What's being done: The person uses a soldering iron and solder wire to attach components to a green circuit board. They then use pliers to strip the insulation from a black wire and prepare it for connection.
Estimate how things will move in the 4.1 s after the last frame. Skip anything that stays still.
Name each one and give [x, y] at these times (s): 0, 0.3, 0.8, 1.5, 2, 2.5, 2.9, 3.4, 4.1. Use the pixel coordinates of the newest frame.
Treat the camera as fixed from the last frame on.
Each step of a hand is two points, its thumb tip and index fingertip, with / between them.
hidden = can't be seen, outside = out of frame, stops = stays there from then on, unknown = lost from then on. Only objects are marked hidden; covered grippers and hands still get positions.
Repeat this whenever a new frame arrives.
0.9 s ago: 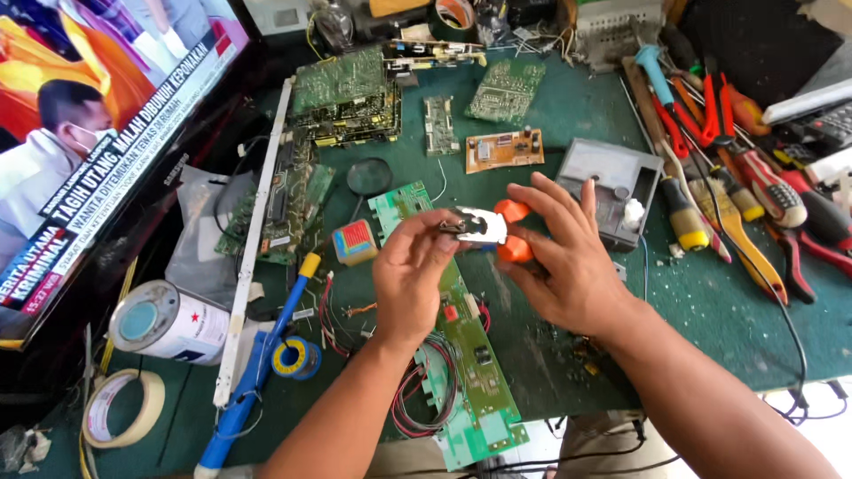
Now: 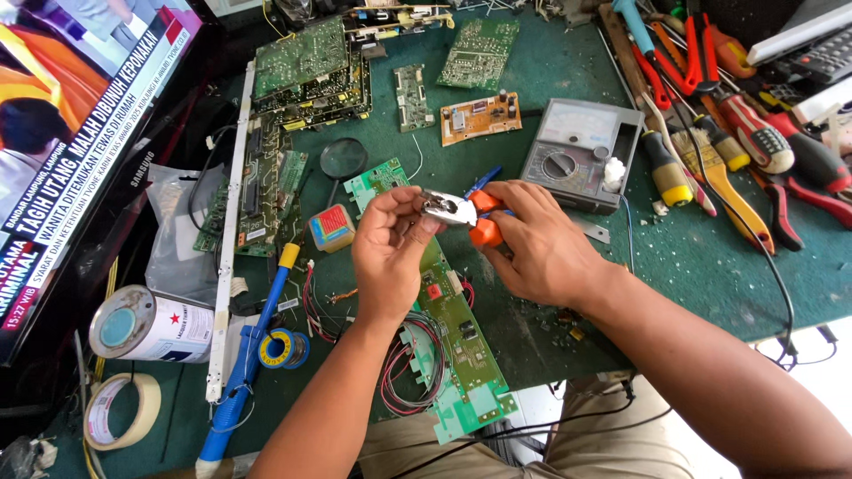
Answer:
orange-handled pliers: [477, 216] [477, 221] [471, 216] [496, 194] [498, 191] [491, 191] [487, 198] [491, 192] [468, 211]
small black component: [429, 204] [433, 211] [427, 208] [423, 210] [414, 200] [403, 190] [402, 191] [412, 194] [433, 200]
left hand: [434, 218]/[419, 194] [434, 219]/[431, 205] [429, 214]/[426, 200] [423, 217]/[415, 202] [412, 210]/[407, 193] [391, 199]/[395, 190] [388, 202]/[397, 197] [401, 203]/[402, 191] [431, 212]/[420, 212]
right hand: [476, 241]/[491, 227] [477, 243]/[491, 229] [464, 245]/[473, 225] [486, 220]/[506, 210] [484, 214]/[501, 204] [489, 214]/[503, 205] [485, 219]/[499, 209] [476, 227]/[477, 218] [463, 246]/[463, 250]

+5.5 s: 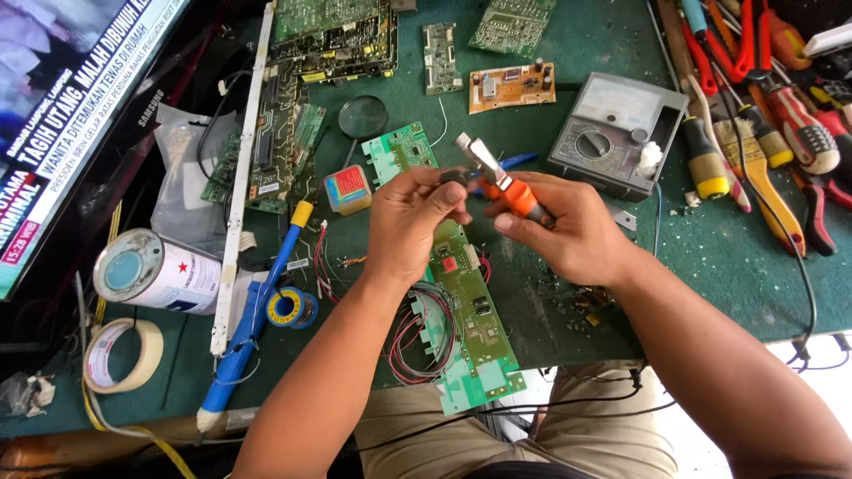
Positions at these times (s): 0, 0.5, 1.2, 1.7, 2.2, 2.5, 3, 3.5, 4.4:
orange-handled pliers: [506, 186] [498, 194] [513, 188] [534, 166] [539, 171] [518, 177] [503, 190] [532, 160] [498, 187]
small black component: [454, 177] [452, 181] [459, 190] [461, 175] [433, 179] [441, 199] [430, 195] [438, 166] [441, 178]
left hand: [462, 187]/[459, 177] [464, 190]/[454, 185] [462, 198]/[464, 179] [460, 186]/[464, 168] [439, 182]/[450, 163] [476, 198]/[464, 187] [472, 187]/[463, 168] [439, 176]/[439, 149] [455, 184]/[415, 155]
right hand: [496, 223]/[494, 221] [495, 222]/[503, 213] [501, 225]/[503, 232] [510, 205]/[500, 194] [506, 205]/[509, 205] [505, 227]/[509, 211] [497, 236]/[496, 226] [509, 214]/[510, 190] [497, 222]/[509, 191]

